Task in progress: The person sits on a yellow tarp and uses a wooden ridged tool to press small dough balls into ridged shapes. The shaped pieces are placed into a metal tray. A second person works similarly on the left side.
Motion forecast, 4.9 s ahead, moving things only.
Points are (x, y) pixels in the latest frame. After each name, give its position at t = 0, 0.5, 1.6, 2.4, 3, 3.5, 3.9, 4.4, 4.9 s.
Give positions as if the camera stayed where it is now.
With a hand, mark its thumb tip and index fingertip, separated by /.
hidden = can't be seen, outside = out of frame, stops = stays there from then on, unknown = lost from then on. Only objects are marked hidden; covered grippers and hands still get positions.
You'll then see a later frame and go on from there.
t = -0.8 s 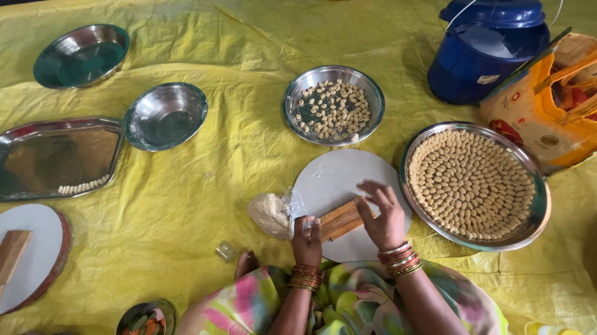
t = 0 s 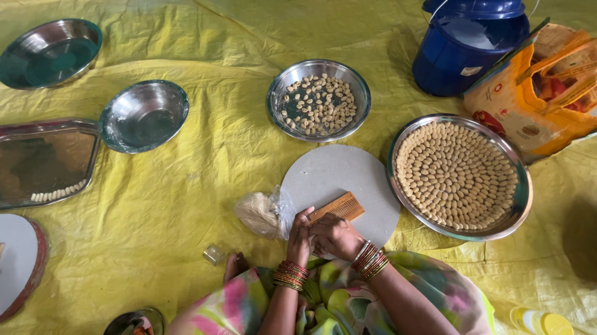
ridged wooden comb tool: (338, 212) (337, 214) (331, 216) stops
left hand: (302, 217)/(312, 208) (312, 219)/(312, 208) (307, 215)/(301, 236) (297, 240)/(305, 226) (300, 243)/(297, 230) (293, 236)/(294, 230) (293, 240)/(293, 234) (292, 238)/(291, 240) (294, 238)/(292, 239)
right hand: (317, 239)/(311, 233) (322, 228)/(317, 221) (353, 200)/(350, 197) (355, 197)/(353, 192) (350, 201)/(347, 196) (348, 202)/(348, 200) (333, 212)/(334, 206) (324, 220)/(325, 213) (327, 218)/(330, 210)

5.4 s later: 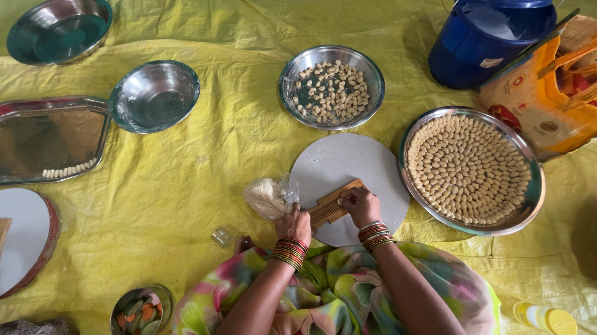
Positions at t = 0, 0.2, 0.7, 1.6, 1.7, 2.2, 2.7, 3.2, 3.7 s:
left hand: (301, 222)/(299, 224) (302, 222)/(300, 225) (302, 223)/(300, 225) (311, 233)/(301, 220) (311, 233)/(302, 220) (311, 226)/(299, 209) (304, 201)/(306, 199) (312, 203)/(316, 193) (314, 202)/(322, 197)
right hand: (341, 201)/(344, 194) (343, 200)/(346, 193) (348, 198)/(351, 193) (356, 191)/(359, 187) (347, 199)/(352, 189) (360, 195)/(359, 191) (335, 246)/(330, 242) (342, 200)/(339, 188) (322, 226)/(318, 214)

